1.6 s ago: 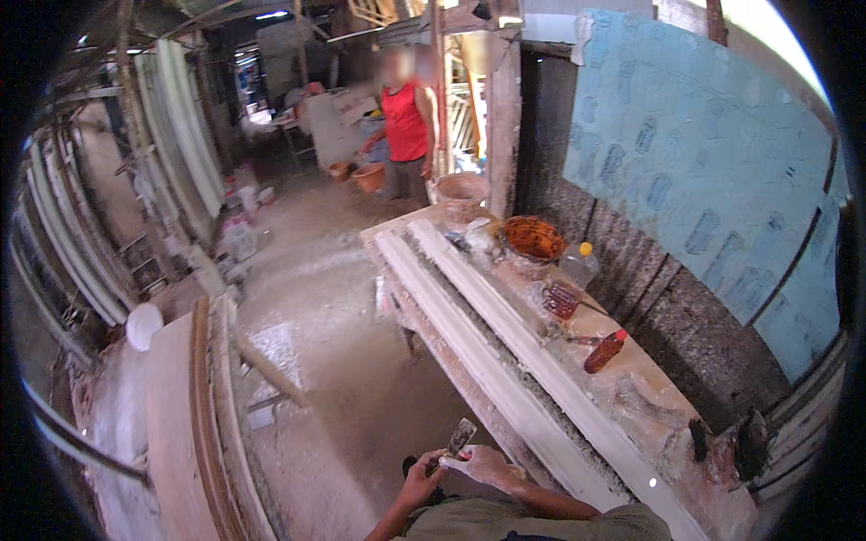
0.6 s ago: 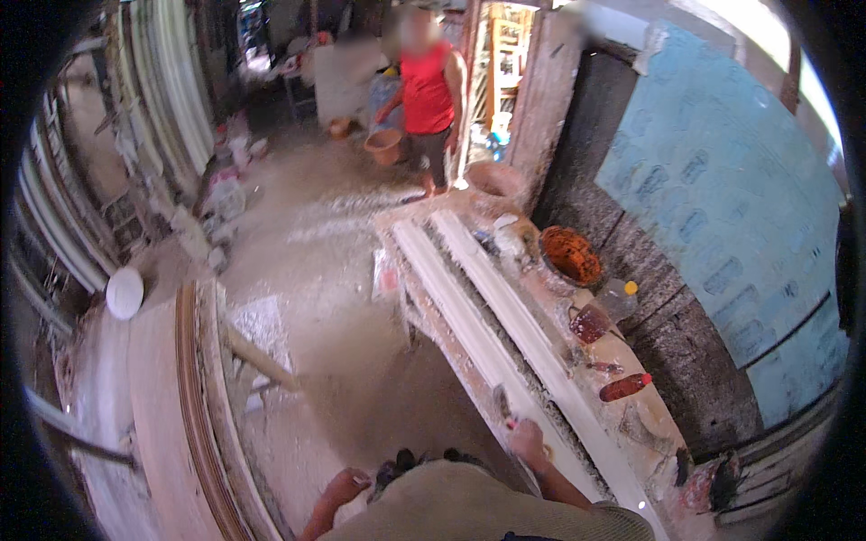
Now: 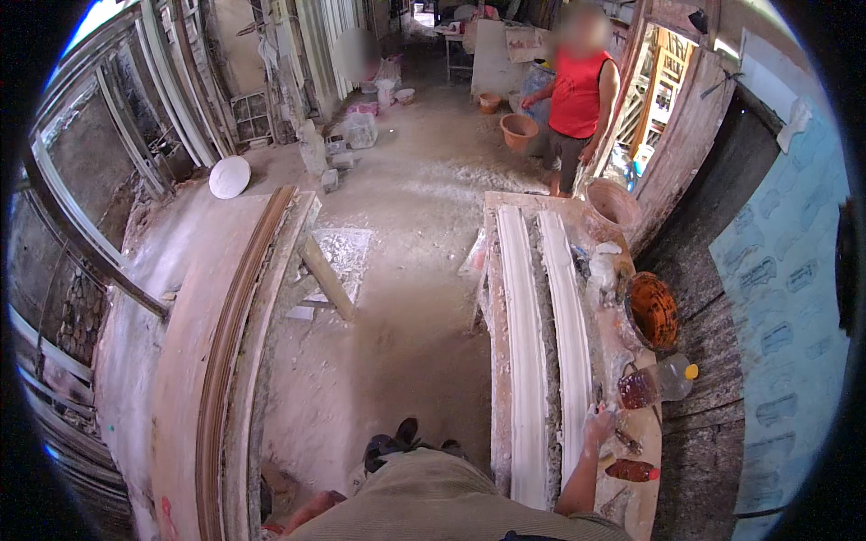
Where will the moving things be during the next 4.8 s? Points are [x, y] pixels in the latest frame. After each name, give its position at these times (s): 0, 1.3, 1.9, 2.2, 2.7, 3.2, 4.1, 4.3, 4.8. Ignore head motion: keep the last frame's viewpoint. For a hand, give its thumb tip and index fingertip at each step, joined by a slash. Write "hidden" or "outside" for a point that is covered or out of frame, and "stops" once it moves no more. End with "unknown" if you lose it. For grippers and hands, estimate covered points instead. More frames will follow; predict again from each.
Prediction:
left hand: [346, 509]/[350, 500] [350, 485]/[353, 477] [312, 486]/[317, 478] [298, 469]/[304, 460] [431, 415]/[441, 400] [401, 430]/[410, 416] [448, 325]/[453, 322] [468, 325]/[476, 318] [529, 364]/[541, 363]
right hand: [596, 405]/[603, 407] [485, 477]/[492, 478] [470, 520]/[474, 522] [487, 515]/[491, 510] [629, 406]/[633, 413] [664, 414]/[659, 412] [589, 331]/[599, 331] [600, 278]/[606, 282] [601, 273]/[600, 275]

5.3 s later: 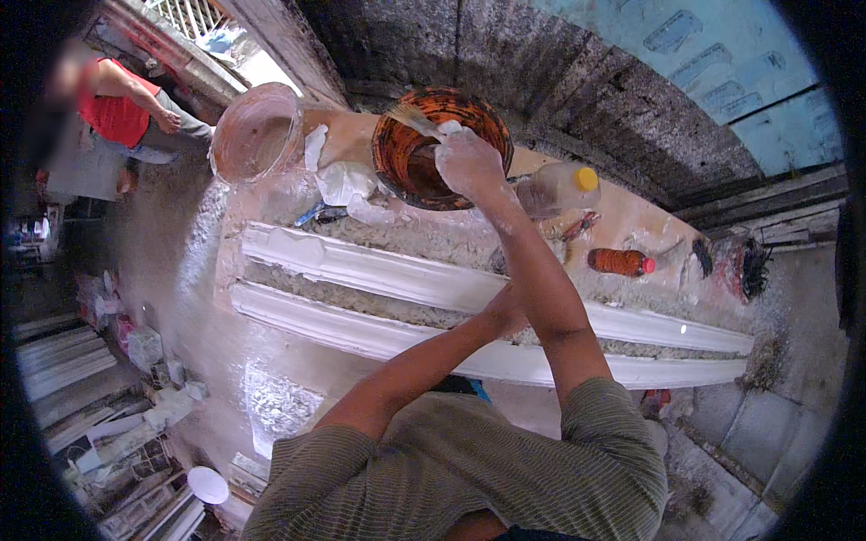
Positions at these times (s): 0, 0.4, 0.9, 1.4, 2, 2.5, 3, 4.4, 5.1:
metal putty scraper: [516, 279] [497, 286] [471, 293] [389, 242] [434, 169] [421, 183] [346, 326] outside [546, 537]
paintbrush with yellow bristles: [425, 126] [434, 158] [436, 161] [438, 163] [485, 168] [481, 132] [420, 155] outside outside
left hand: [545, 317]/[548, 283] [530, 317]/[540, 295] [447, 314]/[455, 298] [378, 279]/[377, 249] [429, 177]/[427, 178] [410, 207]/[407, 188] [352, 364]/[349, 341] outside [541, 533]/[538, 531]
right hand: [445, 152]/[446, 137] [452, 154]/[453, 152] [450, 156]/[452, 151] [452, 168]/[455, 162] [494, 196]/[495, 172] [495, 169]/[500, 149] [433, 188]/[431, 181] outside outside

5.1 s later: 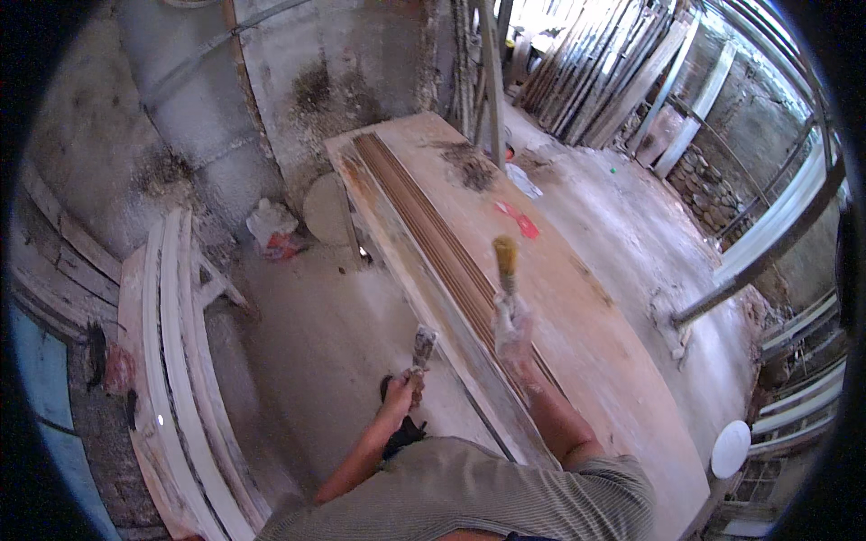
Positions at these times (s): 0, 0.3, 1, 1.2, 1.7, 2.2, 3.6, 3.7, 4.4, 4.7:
metal putty scraper: [421, 357] [386, 280] [422, 307] [432, 342] [489, 456] outside [526, 511] [520, 493] [389, 292] [350, 222]
paintbrush with yellow bristles: [506, 275] [448, 151] [532, 172] [512, 250] [676, 422] [656, 536] [609, 472] [625, 425] [482, 226] [419, 142]
left hand: [420, 375]/[426, 370] [384, 298]/[392, 298] [418, 323]/[420, 326] [429, 359]/[431, 359] [488, 474]/[489, 471] outside [520, 528]/[514, 520] [510, 512]/[505, 501] [381, 307]/[379, 307] [344, 237]/[347, 236]
right hand: [498, 302]/[500, 313] [439, 147]/[440, 146] [508, 192]/[497, 202] [515, 282]/[514, 283] [644, 447]/[639, 446] outside [618, 486]/[622, 487] [619, 459]/[619, 460] [479, 249]/[482, 257] [414, 162]/[419, 170]

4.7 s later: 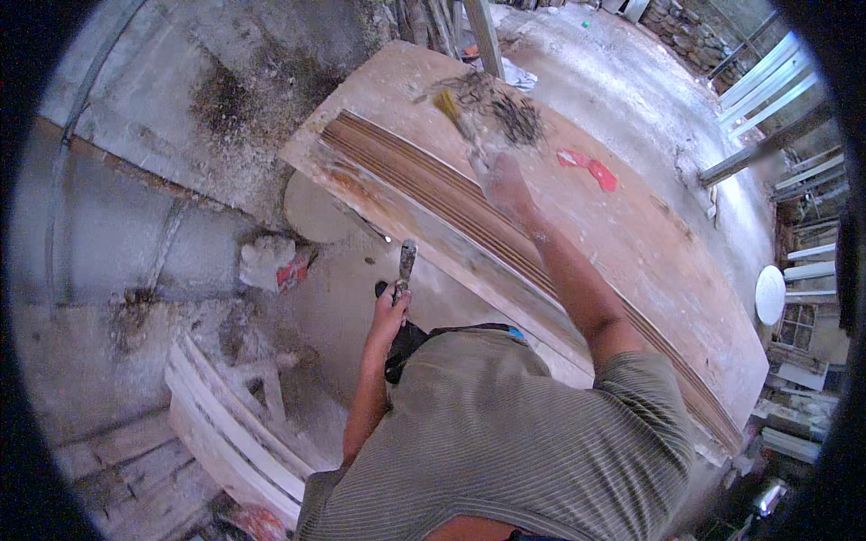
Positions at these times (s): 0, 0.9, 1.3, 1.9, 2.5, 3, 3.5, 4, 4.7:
metal putty scraper: [405, 268] [360, 176] [446, 194] [372, 196] [300, 172] [292, 172] [346, 156] [441, 190] [592, 327]
paintbrush with yellow bristles: [461, 123] [472, 217] [524, 251] [525, 231] [395, 152] [366, 164] [490, 252] [469, 232] [648, 378]
left hand: [411, 294]/[410, 287] [346, 194]/[351, 192] [428, 212]/[430, 211] [360, 215]/[360, 216] [293, 190]/[294, 189] [285, 190]/[286, 188] [331, 173]/[334, 170] [426, 203]/[432, 193] [577, 336]/[572, 333]
right hand: [472, 162]/[479, 168] [469, 227]/[480, 223] [518, 250]/[529, 245] [528, 228]/[528, 232] [391, 144]/[396, 150] [360, 169]/[368, 160] [488, 247]/[491, 248] [470, 244]/[473, 238] [651, 382]/[652, 380]

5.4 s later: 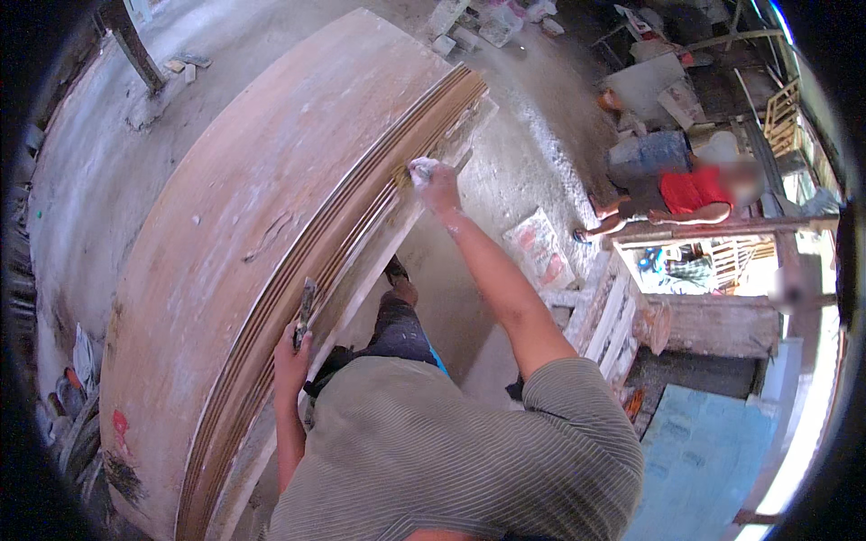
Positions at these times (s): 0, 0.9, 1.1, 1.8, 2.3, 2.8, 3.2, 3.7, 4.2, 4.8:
metal putty scraper: [304, 310] [363, 223] [360, 250] [277, 400] [235, 514] outside outside outside outside outside
paintbrush with yellow bristles: [411, 173] [478, 101] [467, 91] [352, 207] [218, 461] [189, 540] outside [188, 531] [185, 527] [188, 502]
left hand: [306, 336]/[296, 325] [379, 244]/[378, 252] [377, 268]/[372, 270] [302, 416]/[293, 410] [252, 520]/[249, 515] outside outside outside outside outside
right hand: [412, 169]/[410, 165] [476, 99]/[473, 97] [465, 92]/[461, 88] [351, 210]/[353, 202] [216, 463]/[214, 460] outside/[184, 537] outside [186, 531]/[183, 528] [184, 528]/[187, 526] [188, 507]/[191, 501]

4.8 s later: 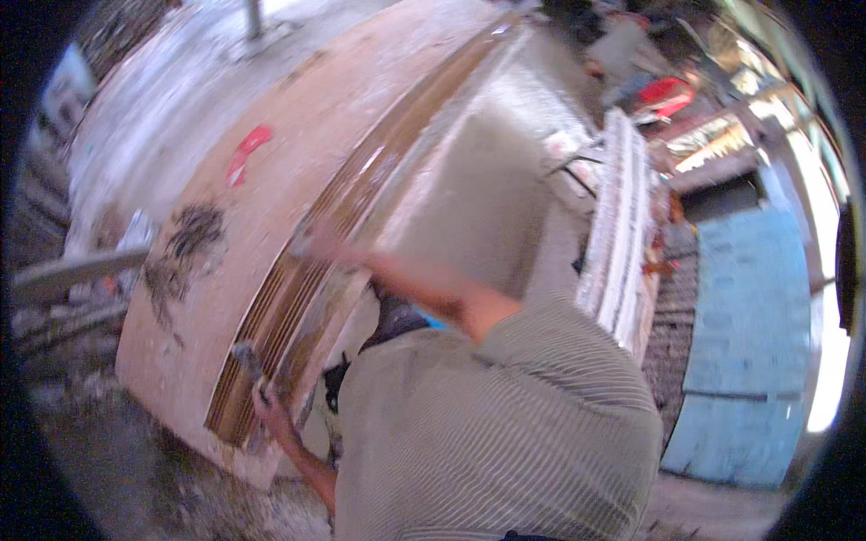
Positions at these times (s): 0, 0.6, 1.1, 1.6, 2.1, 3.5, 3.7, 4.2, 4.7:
metal putty scraper: [252, 369] [312, 248] [356, 225] [392, 163] [428, 112] [478, 49] [483, 49] [486, 55] [489, 55]
paintbrush with yellow bristles: [303, 241] [341, 193] [387, 143] [458, 52] [450, 68] [497, 28] [513, 17] [503, 26] [512, 15]
left hand: [270, 386]/[261, 380] [323, 266]/[316, 268] [364, 244]/[362, 243] [399, 173]/[396, 177] [436, 122]/[430, 123] [487, 54]/[485, 58] [492, 53]/[490, 55] [497, 59]/[495, 62] [497, 58]/[496, 61]
right hand: [300, 249]/[307, 243] [348, 187]/[346, 187] [387, 144]/[386, 141] [454, 54]/[455, 55] [451, 60]/[452, 61] [495, 29]/[493, 29] [513, 15]/[515, 15] [505, 24]/[503, 25] [513, 15]/[512, 15]

